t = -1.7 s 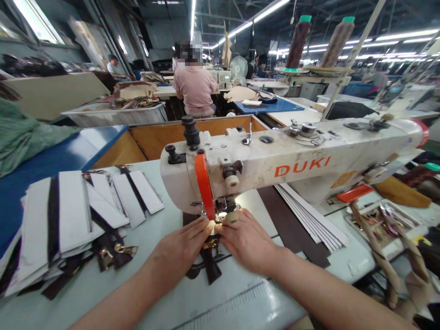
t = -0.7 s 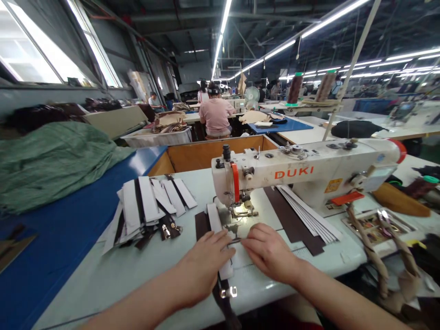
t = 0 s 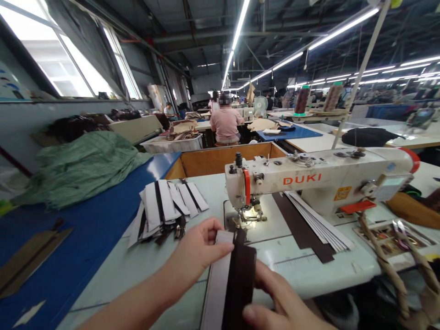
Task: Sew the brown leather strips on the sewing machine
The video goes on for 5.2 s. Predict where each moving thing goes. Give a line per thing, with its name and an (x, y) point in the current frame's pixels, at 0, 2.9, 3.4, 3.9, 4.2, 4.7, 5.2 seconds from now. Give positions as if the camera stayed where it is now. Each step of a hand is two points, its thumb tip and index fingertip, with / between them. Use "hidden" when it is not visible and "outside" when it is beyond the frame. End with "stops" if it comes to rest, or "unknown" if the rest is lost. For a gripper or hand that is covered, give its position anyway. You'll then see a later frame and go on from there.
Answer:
zipper panel with brown and white leather strips: (230, 289) hidden hidden (220, 268) (224, 266) (222, 273) (226, 280)
brown leather strip with white backing: hidden (282, 214) (265, 235) (235, 272) (222, 276) (230, 272) (234, 279)
right hand: (247, 309)/(238, 265) (298, 223)/(292, 222) unknown

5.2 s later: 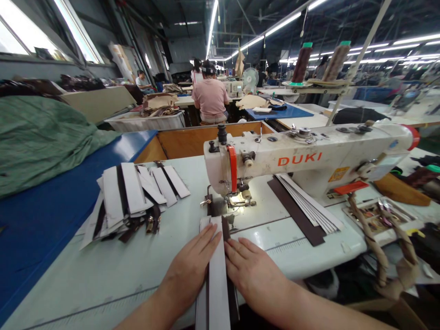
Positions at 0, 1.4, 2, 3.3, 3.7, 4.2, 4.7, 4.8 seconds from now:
zipper panel with brown and white leather strips: (208, 278) (214, 262) (214, 261) (216, 259) (215, 261) (216, 272) (217, 272) (218, 267)
brown leather strip with white backing: (218, 275) (224, 262) (224, 260) (225, 259) (224, 261) (226, 270) (227, 270) (227, 265)
left hand: (207, 252)/(221, 235) (217, 248)/(228, 233) (216, 249)/(228, 234) (215, 249)/(228, 233) (216, 248)/(228, 233) (210, 249)/(228, 234) (221, 246)/(229, 232) (222, 241)/(229, 229)
right hand: (226, 277)/(220, 258) (226, 281)/(224, 266) (225, 280)/(223, 265) (223, 278)/(222, 265) (226, 279)/(223, 265) (235, 257)/(230, 256) (229, 257)/(233, 260) (230, 252)/(234, 254)

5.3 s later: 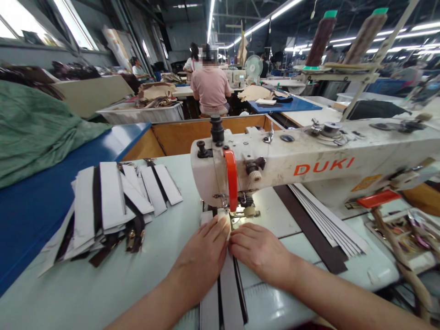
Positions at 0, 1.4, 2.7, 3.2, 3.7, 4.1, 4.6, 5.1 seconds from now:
zipper panel with brown and white leather strips: (219, 273) (218, 265) (222, 266) (222, 265) (222, 264) (221, 265) (221, 275) (222, 275)
left hand: (224, 241)/(231, 227) outside outside outside outside outside (231, 267)/(232, 244) (229, 259)/(232, 237)
right hand: (229, 254)/(234, 257) outside/(249, 324) outside/(250, 321) outside/(252, 322) outside/(252, 325) outside/(248, 321) outside outside/(248, 328)

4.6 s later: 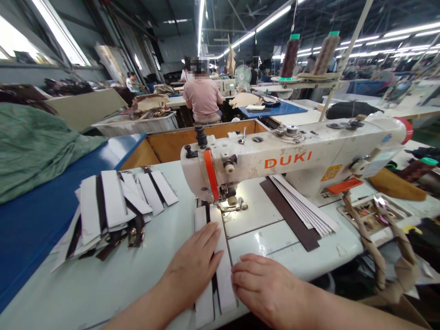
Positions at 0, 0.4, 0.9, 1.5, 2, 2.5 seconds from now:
zipper panel with brown and white leather strips: (212, 258) (213, 259) (213, 259) (212, 253) (211, 251) (210, 245)
brown leather strip with white backing: (223, 258) (224, 259) (223, 257) (222, 251) (222, 249) (220, 244)
left hand: (220, 252)/(222, 234) (220, 247)/(222, 228) (222, 246)/(223, 228) (215, 318)/(232, 304) (215, 320)/(232, 304) (217, 304)/(228, 297)
right hand: (239, 303)/(236, 301) (238, 299)/(236, 299) (241, 300)/(235, 300) (247, 295)/(233, 292) (245, 300)/(234, 296) (237, 292)/(232, 291)

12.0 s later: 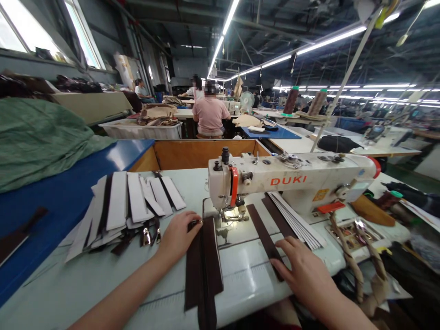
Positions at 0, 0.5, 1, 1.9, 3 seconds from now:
brown leather zipper panel: (203, 261) (205, 262) (202, 265) (200, 288) (205, 286)
brown leather strip with white backing: (265, 238) (279, 247) (258, 257) (208, 280) (212, 280)
left hand: (201, 223)/(201, 223) (199, 246)/(203, 238) (214, 312)/(236, 290) (199, 256)/(210, 245) (205, 252)/(215, 242)
right hand: (275, 258)/(273, 254) (291, 262)/(282, 263) unknown

